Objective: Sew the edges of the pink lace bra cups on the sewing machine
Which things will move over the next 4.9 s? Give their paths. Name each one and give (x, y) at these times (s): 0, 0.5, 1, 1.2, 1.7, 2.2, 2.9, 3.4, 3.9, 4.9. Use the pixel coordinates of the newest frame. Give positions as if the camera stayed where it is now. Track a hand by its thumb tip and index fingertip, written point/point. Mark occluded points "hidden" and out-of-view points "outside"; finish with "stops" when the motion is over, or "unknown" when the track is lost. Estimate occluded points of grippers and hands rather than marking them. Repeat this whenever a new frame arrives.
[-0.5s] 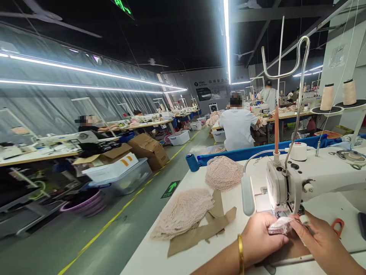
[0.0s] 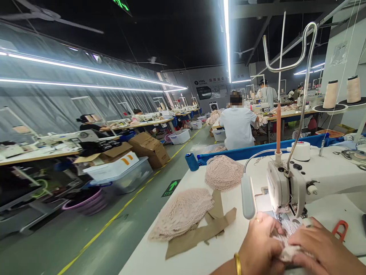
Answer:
pink lace bra cup with tan lining: (288, 241) (288, 239) (286, 237) (287, 239) (285, 236) (285, 232) (282, 227) (283, 225) (281, 230) (280, 230)
left hand: (288, 262)/(282, 261) (284, 259)/(284, 269) (285, 249)/(285, 250) (284, 243)/(283, 245) (277, 240)/(282, 240) (292, 272)/(286, 265) (282, 245)/(279, 248) (283, 248)/(281, 249) (279, 232)/(279, 240) (275, 229)/(278, 232)
right hand: (294, 257)/(292, 256) outside/(301, 263) (294, 259)/(290, 242) (294, 263)/(286, 232) (294, 230)/(289, 238) (293, 267)/(300, 268) (293, 252)/(287, 243) (292, 252)/(287, 246) (293, 245)/(285, 236) (294, 242)/(283, 226)

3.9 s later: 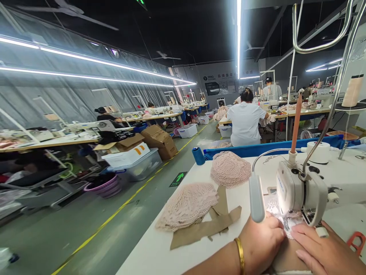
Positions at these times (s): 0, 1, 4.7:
left hand: (285, 236)/(285, 243) (282, 232)/(285, 235) (282, 227)/(279, 234)
right hand: (300, 251)/(292, 240) (301, 247)/(289, 230) (314, 240)/(289, 226)

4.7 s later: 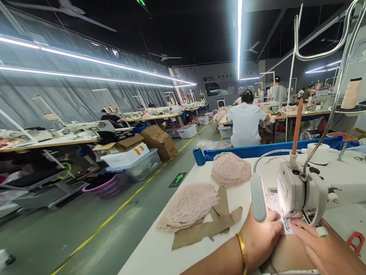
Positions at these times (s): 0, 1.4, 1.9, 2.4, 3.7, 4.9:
pink lace bra cup with tan lining: (287, 235) (275, 267) (280, 265) (279, 267) (283, 261) (282, 260)
left hand: (283, 227)/(280, 234) (267, 242)/(263, 239) (281, 256)/(273, 232) unknown

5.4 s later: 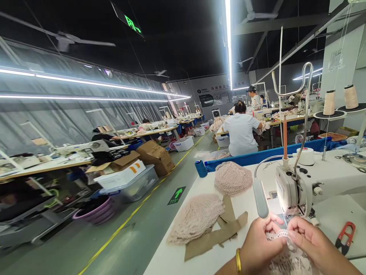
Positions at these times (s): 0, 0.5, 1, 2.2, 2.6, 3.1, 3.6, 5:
left hand: (285, 243)/(281, 227) (284, 235)/(280, 225) (284, 230)/(279, 224) (281, 231)/(277, 223) (280, 230)/(276, 224) (284, 249)/(278, 225) (285, 250)/(277, 224) (282, 238)/(277, 221)
right hand: (288, 230)/(290, 242) (289, 225)/(288, 236) (288, 226)/(286, 233) (289, 227)/(286, 234) (288, 227)/(285, 233) (288, 230)/(286, 230) stops

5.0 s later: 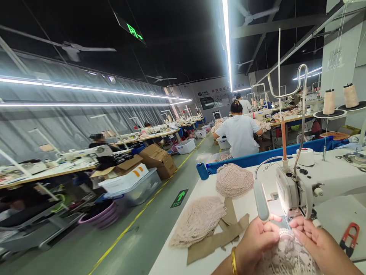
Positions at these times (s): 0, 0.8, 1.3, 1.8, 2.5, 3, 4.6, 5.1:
pink lace bra cup with tan lining: (288, 254) (289, 255) (280, 256) (283, 255) (285, 255) (286, 256) (290, 256) (289, 255)
right hand: (292, 228)/(289, 229) (293, 229)/(288, 232) (287, 245)/(288, 247) (288, 250)/(290, 249) (289, 238)/(295, 250) (287, 239)/(291, 250) unknown

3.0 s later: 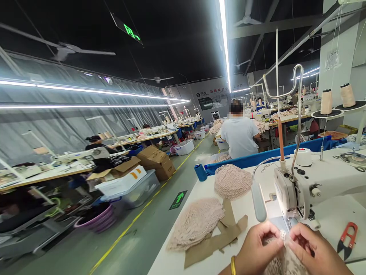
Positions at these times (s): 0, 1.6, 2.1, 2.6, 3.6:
pink lace bra cup with tan lining: (284, 257) (289, 257) (288, 256) (289, 261) (294, 255)
left hand: (285, 247)/(278, 243) (289, 253)/(279, 246) (293, 262)/(285, 233) (292, 256)/(282, 247) (298, 267)/(281, 252)

